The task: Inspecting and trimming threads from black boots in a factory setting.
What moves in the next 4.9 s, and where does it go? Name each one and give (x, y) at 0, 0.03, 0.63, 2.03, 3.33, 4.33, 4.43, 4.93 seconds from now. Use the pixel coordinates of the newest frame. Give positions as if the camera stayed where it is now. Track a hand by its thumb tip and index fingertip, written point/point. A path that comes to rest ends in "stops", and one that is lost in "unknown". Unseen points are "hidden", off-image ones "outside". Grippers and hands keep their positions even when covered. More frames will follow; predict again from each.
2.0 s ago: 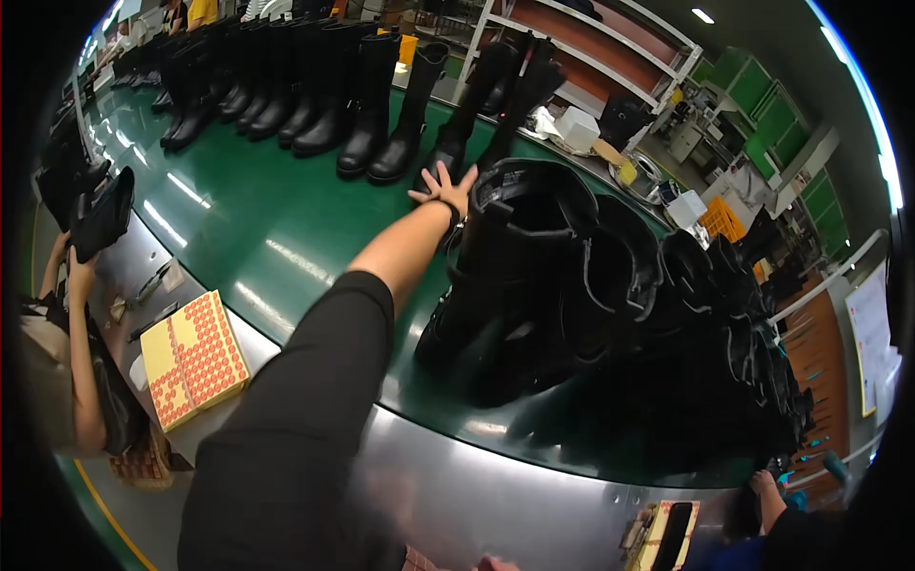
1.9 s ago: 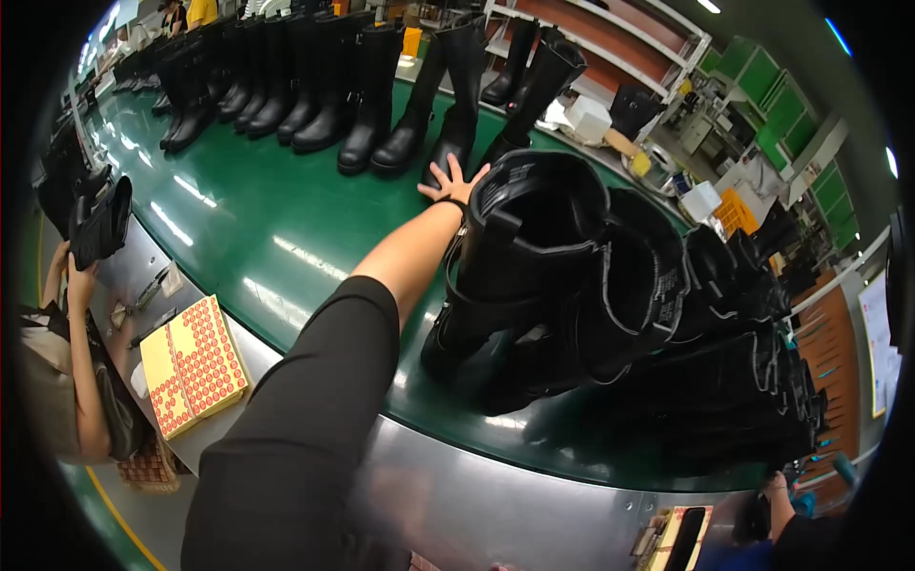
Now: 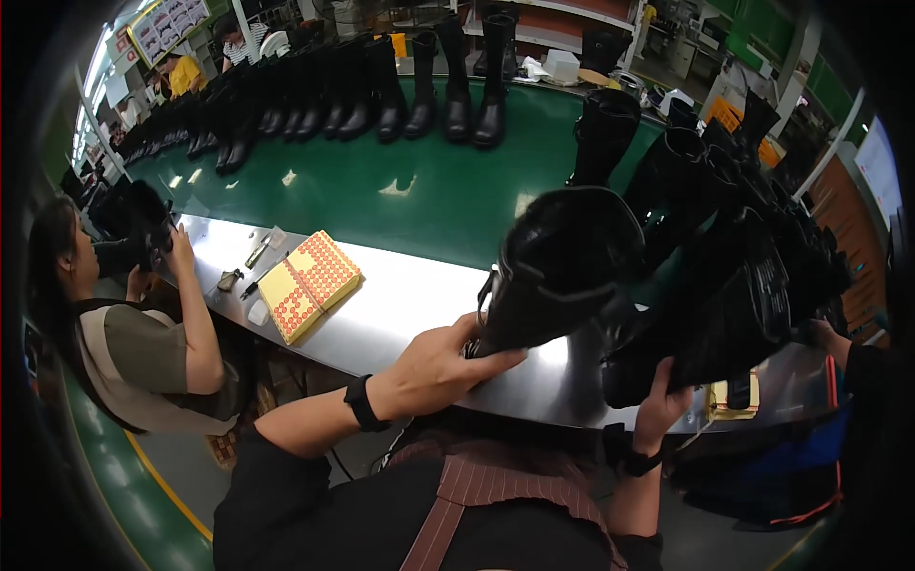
black quilted tall boot: (550, 278) (556, 287) (515, 285) (462, 290) (445, 253) stops
black quilted tall boot: (701, 314) (706, 320) (699, 340) (699, 340) (708, 338) (699, 327) stops
left hand: (493, 367)/(516, 329) (491, 366)/(510, 327) (488, 378)/(474, 271) (485, 391)/(492, 363) (558, 391)/(562, 367) (617, 388)/(610, 386) (618, 382)/(607, 385) (624, 377)/(613, 396)
right hand: (656, 356)/(654, 349) (662, 361)/(662, 353) (629, 411)/(647, 399) (506, 375)/(510, 395) (713, 374)/(710, 351) (629, 391)/(640, 372) stops

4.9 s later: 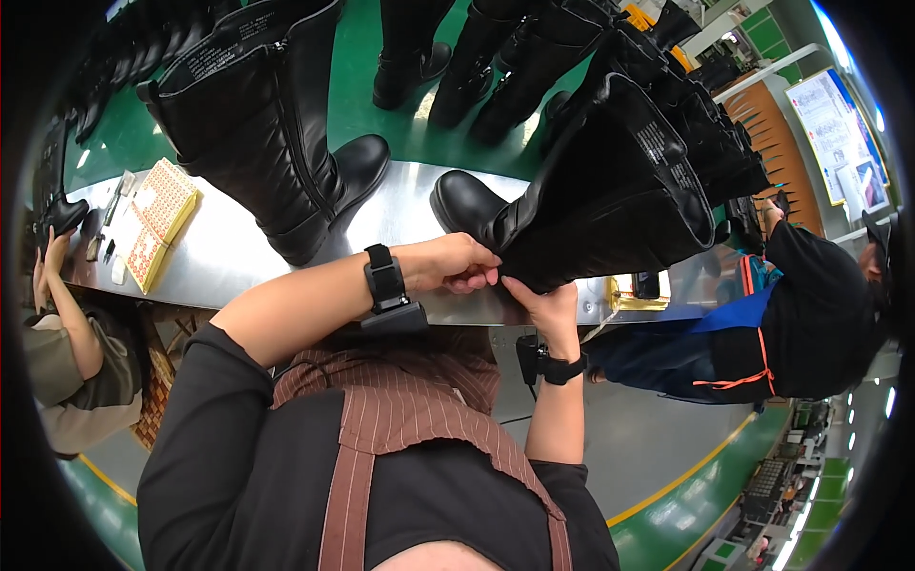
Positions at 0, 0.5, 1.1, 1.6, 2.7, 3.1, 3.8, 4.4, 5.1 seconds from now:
black quilted tall boot: (272, 143) (272, 143) (272, 143) (237, 158) (397, 95) (387, 101) (399, 99) (382, 120) (347, 89)
black quilted tall boot: (593, 200) (611, 206) (542, 201) (537, 243) (516, 124) (505, 122) (509, 125) (483, 129) (424, 133)
left hand: (501, 262)/(490, 285) (609, 162)/(557, 221) (220, 288)/(208, 231) (331, 224)/(332, 194) (307, 195)/(366, 193) (298, 196)/(349, 186) (302, 192)/(360, 187) (301, 207)/(361, 204) (403, 327)/(337, 194)
right hand: (506, 282)/(520, 258) (500, 276)/(515, 254) (460, 289)/(467, 257) (427, 262)/(433, 230) (507, 246)/(468, 222) (512, 244)/(480, 217) (519, 241)/(483, 214) (498, 244)/(458, 220) (460, 243)/(416, 230)

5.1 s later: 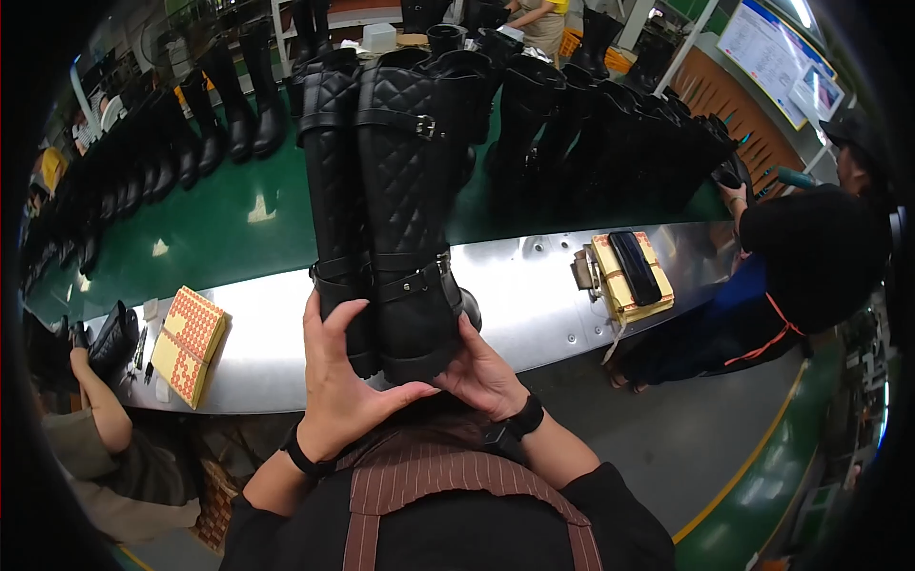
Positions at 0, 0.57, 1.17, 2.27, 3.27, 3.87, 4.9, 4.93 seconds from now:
black quilted tall boot: (336, 214) (353, 191) (351, 218) (353, 211) (350, 214) (346, 218) (333, 206) (339, 209)
black quilted tall boot: (407, 228) (426, 223) (424, 231) (425, 225) (418, 225) stops
small brown rubbing pad: (583, 273) (583, 273) hidden (494, 297) (491, 294) (477, 287) (510, 306) (509, 310)
left hand: (432, 392)/(353, 301) (426, 369)/(385, 306) (440, 374)/(395, 307) (448, 374)/(399, 306) (442, 368)/(389, 302) (442, 362)/(387, 297) (426, 350)/(377, 292) (426, 351)/(377, 292)
right hand: (464, 312)/(425, 310) (487, 316)/(480, 330) (603, 262)/(609, 265) (486, 312)/(490, 283) (468, 295)/(464, 294) (467, 289)/(473, 272) (505, 308)/(518, 297) (504, 311)/(517, 298)

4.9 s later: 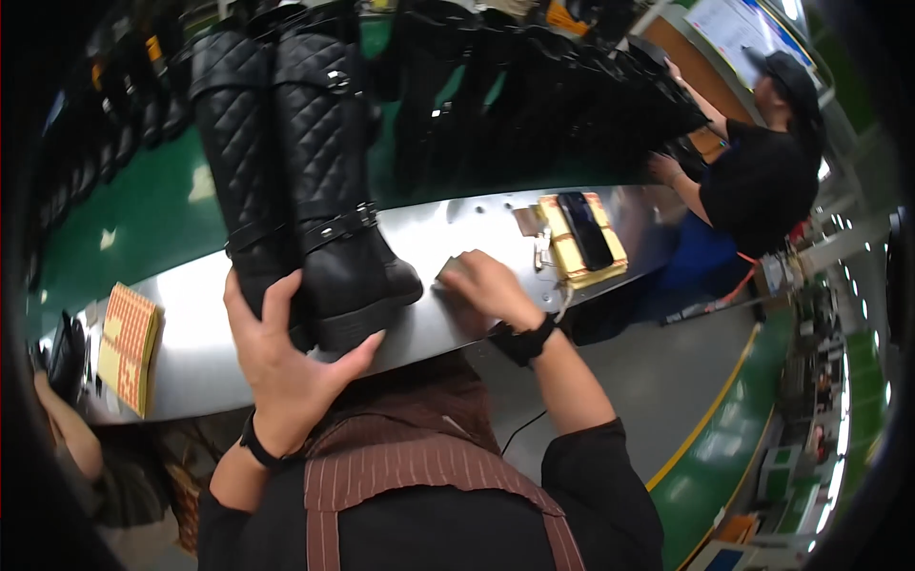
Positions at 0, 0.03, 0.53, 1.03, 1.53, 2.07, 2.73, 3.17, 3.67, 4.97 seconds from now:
black quilted tall boot: (243, 178) (251, 180) (247, 170) (241, 156) (241, 161) (244, 150) (239, 201) (234, 203) (218, 187) (197, 248)
black quilted tall boot: (336, 193) (337, 191) (337, 194) (336, 183) (337, 177) (333, 170) (322, 195) (319, 191) (338, 192) (286, 323)
small brown rubbing pad: (450, 274) (450, 278) (458, 288) (458, 288) (458, 288) (458, 288) (458, 288) hidden hidden (487, 260)
small red sticker: hidden hidden hidden hidden hidden hidden (449, 274) (381, 283) (351, 329) hidden
left hand: (357, 333)/(295, 273) (357, 335)/(296, 274) (343, 342)/(287, 280) (348, 344)/(287, 284) (357, 347)/(294, 285) (364, 339)/(301, 276) (376, 330)/(301, 271) (376, 332)/(302, 272) (343, 376)/(285, 309) (269, 386)/(243, 313)
right hand: (445, 276)/(459, 263) (445, 279)/(458, 264) (623, 223)/(624, 222) (597, 210)/(599, 208) (593, 213)/(596, 209) (596, 208)/(597, 208) (494, 249)/(474, 240) (422, 288)/(385, 284) (368, 239)/(353, 214) (491, 283)/(481, 265)

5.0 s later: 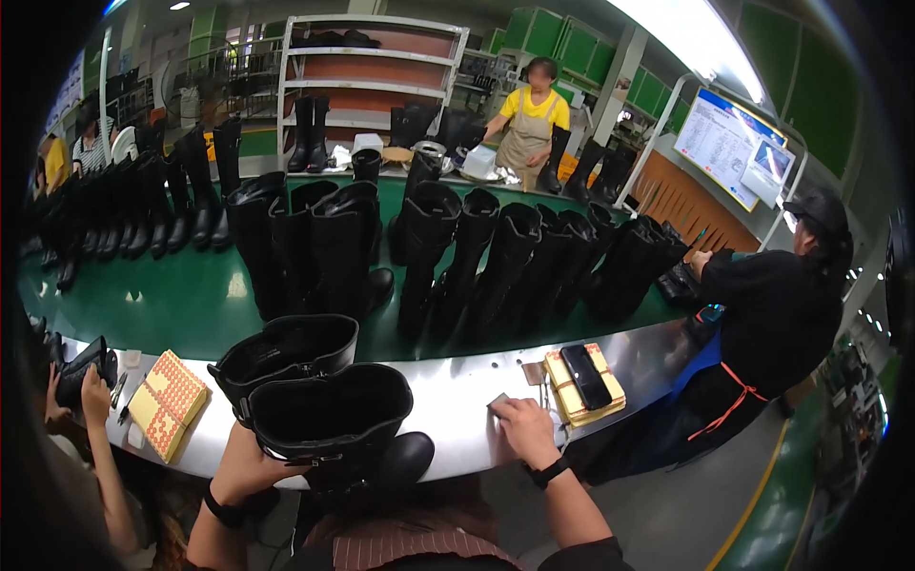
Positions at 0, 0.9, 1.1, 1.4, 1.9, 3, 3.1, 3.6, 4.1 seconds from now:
black quilted tall boot: (283, 357) (93, 250) (141, 187) (213, 158) (218, 161) (236, 192) stops
black quilted tall boot: (340, 425) (141, 234) (183, 174) (243, 148) (238, 164) (260, 195) stops
black tall buckled boot: (257, 250) (257, 250) (257, 250) (257, 250) (257, 250) (177, 217) (178, 229) (170, 254) (170, 254)
black tall buckled boot: hidden hidden hidden hidden hidden (210, 224) (207, 233) (205, 251) (205, 251)
black tall zippered boot: (300, 250) (300, 250) (300, 250) (300, 250) (300, 250) (300, 250) (300, 250) (300, 250) (364, 228)
black tall zippered boot: (347, 250) (347, 250) (347, 250) (347, 250) (347, 250) (347, 250) (347, 250) (347, 250) (408, 234)
left hand: (316, 467)/(304, 413) (114, 223)/(129, 261) (168, 175)/(176, 212) (237, 175)/(234, 189) (243, 208)/(251, 202) (220, 243)/(208, 244) (216, 264)/(202, 266) (257, 302)/(248, 286) (401, 283)/(377, 266)
right hand: (502, 423)/(494, 408) (401, 469)/(399, 466) (403, 471)/(404, 465) (403, 467)/(404, 463) (407, 472)/(407, 468) (404, 470)/(420, 476) (403, 470)/(420, 476) (398, 467)/(414, 473) (396, 467)/(412, 473)

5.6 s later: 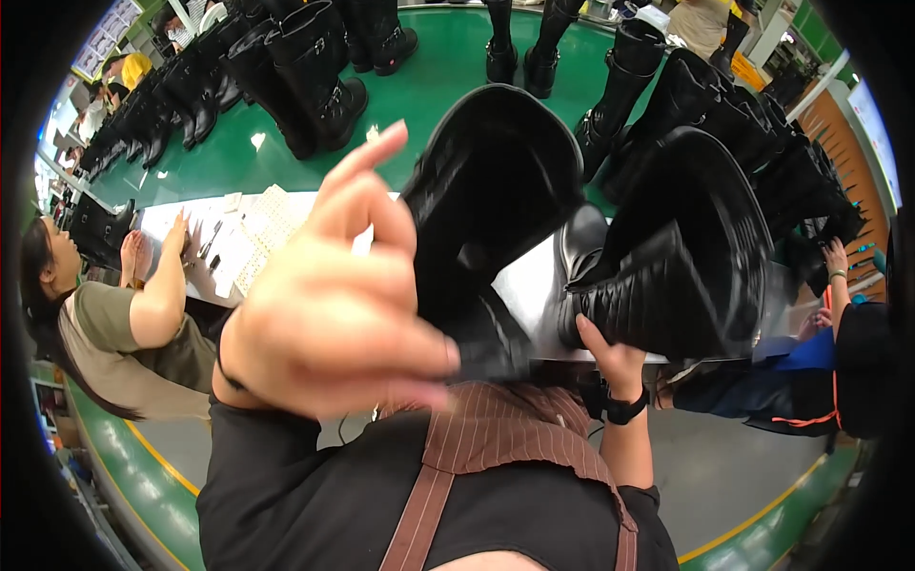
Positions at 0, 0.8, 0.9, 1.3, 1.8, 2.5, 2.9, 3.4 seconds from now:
black tall zippered boot: (479, 228) (415, 208) (415, 204) (416, 196) (416, 198) (430, 193) (442, 197) (465, 201)
black tall zippered boot: (665, 257) (686, 248) (679, 250) stops
left hand: (437, 408)/(436, 354) (411, 306)/(222, 180) (426, 340)/(343, 215) (442, 319)/(445, 281) (446, 309)/(445, 278) (457, 306)/(454, 277) (451, 302)/(434, 235) (482, 280)/(441, 221)
right hand: (582, 325)/(605, 295) (627, 303)/(648, 276) (632, 305)/(662, 280) (477, 306)/(487, 299) (465, 287)/(463, 310) (465, 265)/(457, 288) (473, 277)/(470, 292) (492, 273)/(483, 291)

